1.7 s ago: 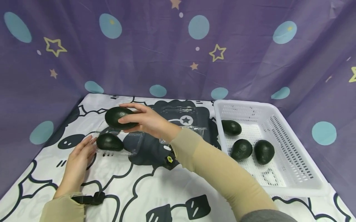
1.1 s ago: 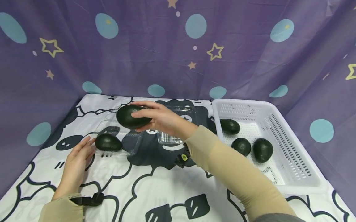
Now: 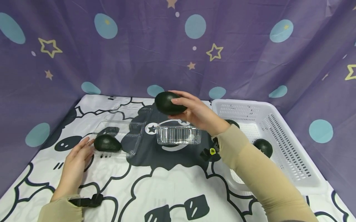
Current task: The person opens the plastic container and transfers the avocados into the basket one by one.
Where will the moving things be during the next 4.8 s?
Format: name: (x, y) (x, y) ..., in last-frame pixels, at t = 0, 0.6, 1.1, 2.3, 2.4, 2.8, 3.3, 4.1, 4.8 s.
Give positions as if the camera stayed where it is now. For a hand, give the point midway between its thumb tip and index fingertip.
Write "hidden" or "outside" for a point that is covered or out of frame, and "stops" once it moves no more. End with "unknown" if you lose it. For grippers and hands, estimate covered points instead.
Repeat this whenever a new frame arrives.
dark green avocado: (170, 104) (186, 98) (198, 100) (225, 108) (226, 109) (231, 111) (236, 113) (244, 117) (244, 123)
right hand: (167, 96) (182, 92) (194, 94) (220, 103) (222, 103) (226, 105) (232, 107) (239, 112) (239, 118)

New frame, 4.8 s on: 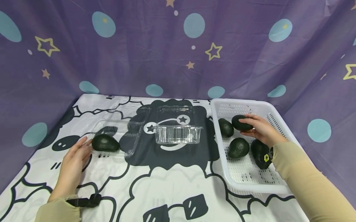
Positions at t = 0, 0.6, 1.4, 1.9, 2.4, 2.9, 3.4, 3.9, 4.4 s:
dark green avocado: (243, 123) (242, 128) (242, 129) (244, 133) stops
right hand: (238, 117) (236, 123) (236, 124) (235, 125) (236, 124) (235, 119) (235, 115) (234, 112) (232, 109)

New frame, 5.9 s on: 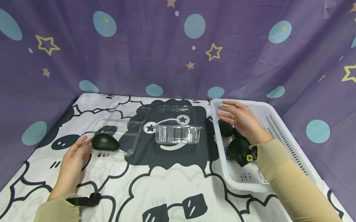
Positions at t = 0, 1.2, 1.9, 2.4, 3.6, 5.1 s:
right hand: (219, 104) (208, 102) (204, 101) (199, 100) (182, 99) (157, 103)

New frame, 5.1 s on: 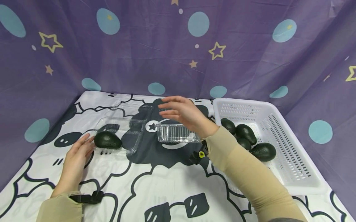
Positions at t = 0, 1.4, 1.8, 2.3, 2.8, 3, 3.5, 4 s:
right hand: (160, 102) (136, 110) (131, 111) (123, 116) (118, 120) (116, 121) (111, 123) (107, 130)

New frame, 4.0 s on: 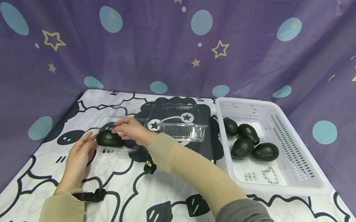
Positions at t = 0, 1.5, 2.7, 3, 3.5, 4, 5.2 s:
dark green avocado: (110, 139) (109, 139) (109, 138) (106, 136) (105, 130) (110, 127) (116, 126)
right hand: (109, 128) (100, 136) (100, 136) (99, 132) (101, 126) (105, 122) (112, 121)

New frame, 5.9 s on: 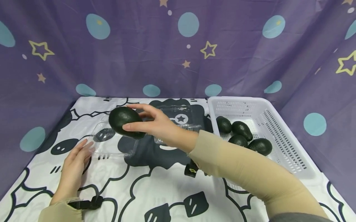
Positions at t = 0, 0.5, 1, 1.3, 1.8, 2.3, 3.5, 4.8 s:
dark green avocado: (127, 122) (154, 110) (180, 103) (200, 99) (224, 102) (239, 107) (247, 115) (251, 115)
right hand: (123, 116) (151, 102) (178, 96) (197, 93) (221, 95) (237, 101) (246, 109) (247, 109)

